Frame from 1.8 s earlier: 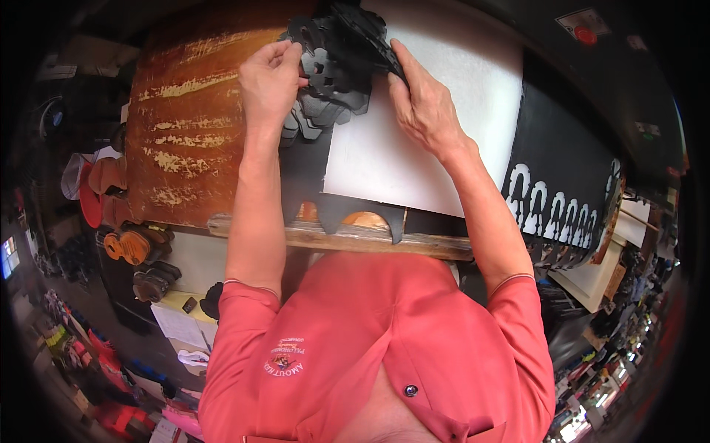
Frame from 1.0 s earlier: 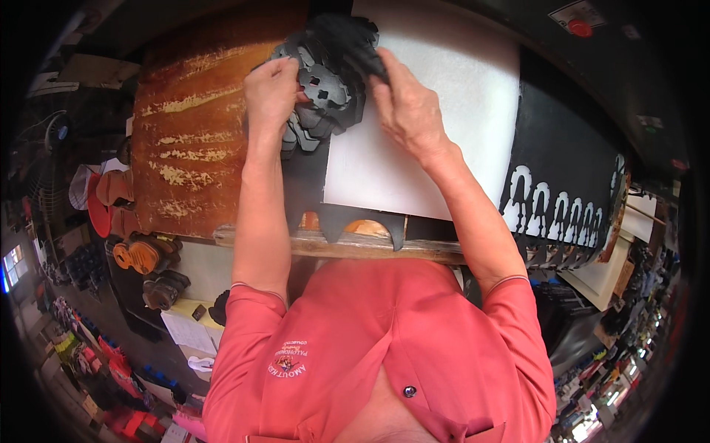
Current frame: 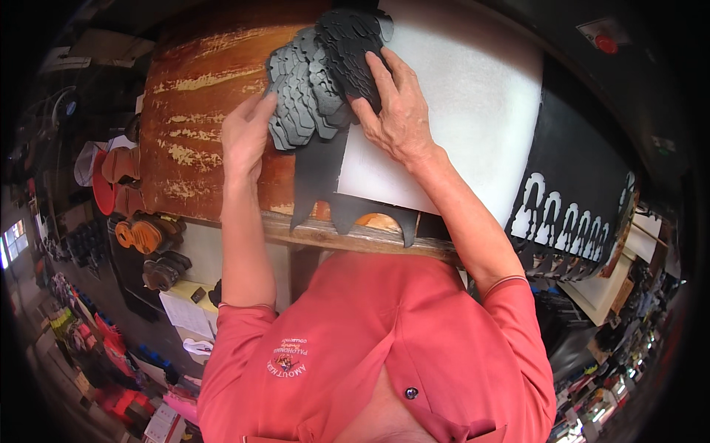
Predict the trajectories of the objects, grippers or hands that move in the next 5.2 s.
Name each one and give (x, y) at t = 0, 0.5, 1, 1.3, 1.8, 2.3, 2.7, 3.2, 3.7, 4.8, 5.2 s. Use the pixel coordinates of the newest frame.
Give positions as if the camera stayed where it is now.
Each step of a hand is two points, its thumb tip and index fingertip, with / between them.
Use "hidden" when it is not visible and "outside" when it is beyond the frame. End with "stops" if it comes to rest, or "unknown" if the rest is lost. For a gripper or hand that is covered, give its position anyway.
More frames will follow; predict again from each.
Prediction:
stack of black die-cut pieces: (324, 78) (325, 71) (330, 44) (352, 42) (439, 105) (423, 123) (434, 127) (429, 132) (422, 141) (416, 145) (424, 141)
left hand: (269, 95)/(261, 95) (301, 71)/(300, 70) (356, 66)/(303, 56) (362, 77)/(314, 45) (413, 139)/(426, 76) (405, 148)/(414, 74) (400, 161)/(417, 81) (405, 164)/(418, 83) (407, 168)/(425, 88) (403, 173)/(412, 106) (401, 176)/(412, 97)
right hand: (357, 98)/(372, 55) (349, 101)/(363, 58) (338, 126)/(372, 64) (340, 153)/(383, 83) (434, 205)/(451, 166) (439, 144)/(436, 75) (471, 156)/(509, 75) (425, 181)/(466, 85) (433, 168)/(436, 79) (423, 175)/(423, 106) (438, 181)/(457, 78)

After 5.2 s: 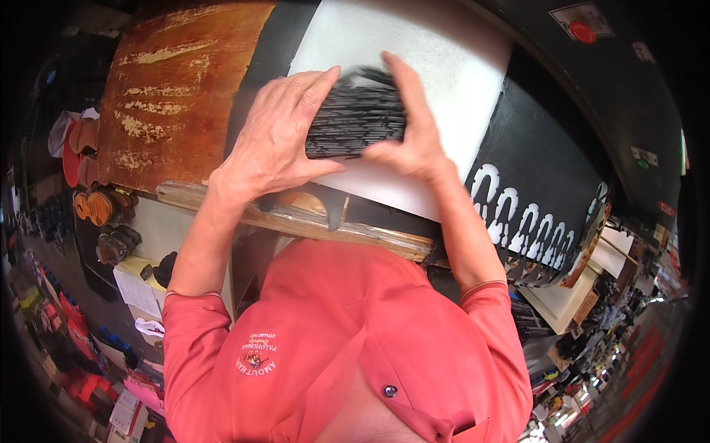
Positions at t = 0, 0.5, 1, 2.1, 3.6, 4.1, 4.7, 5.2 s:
stack of black die-cut pieces: (353, 116) (343, 117) (338, 118) (341, 117) (349, 126) (349, 130) (359, 128) (347, 123)
left hand: (330, 154)/(339, 67) (332, 149)/(341, 73) (341, 151)/(335, 60) (330, 154)/(319, 86) (335, 157)/(331, 73) (339, 155)/(341, 80) (342, 156)/(337, 70) (347, 179)/(314, 63)
right hand: (364, 159)/(401, 55) (344, 160)/(362, 65) (320, 171)/(351, 62) (352, 159)/(353, 45) (344, 187)/(391, 66) (349, 159)/(358, 73) (366, 152)/(365, 84) (373, 158)/(370, 81)

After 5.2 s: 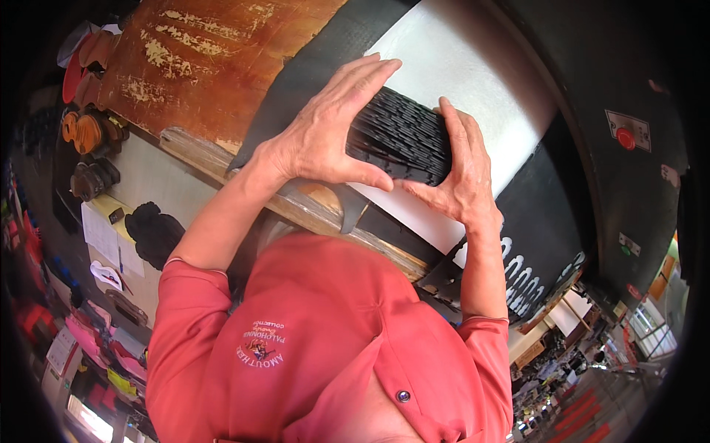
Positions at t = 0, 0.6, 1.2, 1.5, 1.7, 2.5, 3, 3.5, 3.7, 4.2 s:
stack of black die-cut pieces: (399, 135) (391, 134) (415, 142) (415, 134) (416, 138) (395, 125) (395, 132) (399, 130) (410, 149) (395, 149)
left hand: (382, 190)/(394, 65) (368, 193)/(379, 70) (375, 167)/(414, 88) (382, 171)/(420, 85) (382, 167)/(417, 84) (391, 154)/(404, 87) (374, 158)/(402, 88) (382, 159)/(403, 83) (381, 171)/(409, 93) (376, 171)/(405, 107)
right hand: (405, 175)/(436, 104) (397, 170)/(430, 106) (445, 184)/(484, 104) (453, 192)/(484, 95) (459, 192)/(488, 96) (345, 175)/(404, 73) (388, 174)/(427, 84) (382, 168)/(428, 92) (388, 182)/(444, 106) (388, 183)/(408, 113)

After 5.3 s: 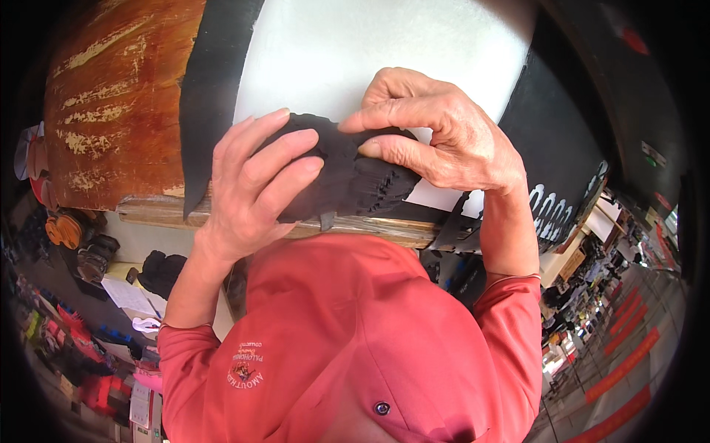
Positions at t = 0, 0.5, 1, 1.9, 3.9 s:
stack of black die-cut pieces: (338, 172) (340, 174) (338, 171) (335, 168) (334, 145)
left hand: (306, 186)/(319, 160) (309, 188)/(310, 162) (305, 191)/(319, 166) (306, 195)/(325, 164) (315, 193)/(327, 131)
right hand: (369, 148)/(347, 125) (361, 151)/(346, 131) (349, 127)/(338, 120) (335, 121)/(333, 124) (338, 75)/(331, 77)

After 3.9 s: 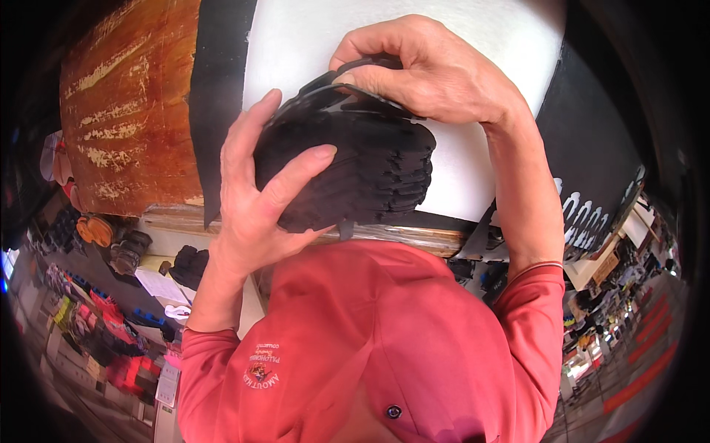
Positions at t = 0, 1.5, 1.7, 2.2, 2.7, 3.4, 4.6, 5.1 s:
stack of black die-cut pieces: (346, 157) (344, 155) (347, 161) (339, 169) (368, 136) (298, 178) (219, 281) (208, 273)
left hand: (332, 204)/(334, 147) (342, 212)/(316, 145) (339, 212)/(318, 148) (335, 197)/(311, 115) (366, 164)/(332, 75) (210, 275)/(148, 135) (197, 298)/(191, 272) (195, 289)/(199, 250)
right hand: (345, 81)/(340, 81) (350, 85)/(344, 88) (363, 115)/(351, 88) (367, 218)/(333, 99) (385, 185)/(372, 68) (322, 245)/(315, 119) (180, 286)/(168, 256) unknown

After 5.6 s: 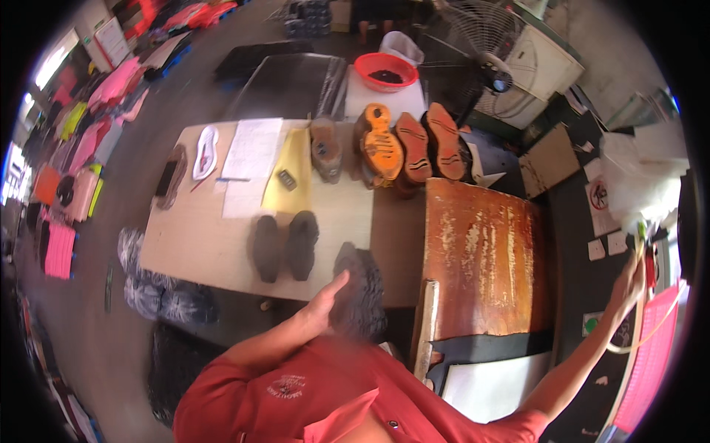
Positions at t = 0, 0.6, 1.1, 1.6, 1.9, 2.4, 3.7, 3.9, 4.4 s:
stack of black die-cut pieces: (358, 293) (340, 268) (289, 278) (204, 308) (197, 304) (190, 295) (202, 289) (207, 283) (188, 271)
green air blow gun: (641, 233) (302, 315) (253, 334) (256, 322) (247, 333) (251, 317) (231, 296) (229, 285) (254, 300)
left hand: (345, 270)/(371, 277) (325, 245)/(346, 256) (282, 268)/(293, 259) (172, 319)/(193, 287) (167, 322)/(191, 284) (157, 307)/(170, 270) (200, 315)/(206, 269) (193, 298)/(215, 264) (156, 277)/(173, 250)
right hand: (635, 257)/(638, 250) (406, 355)/(398, 348) (321, 336)/(306, 320) (311, 333)/(319, 324) (306, 341)/(307, 331) (306, 337)/(305, 324) (286, 321)/(290, 309) (282, 306)/(297, 306) (304, 320)/(310, 313)

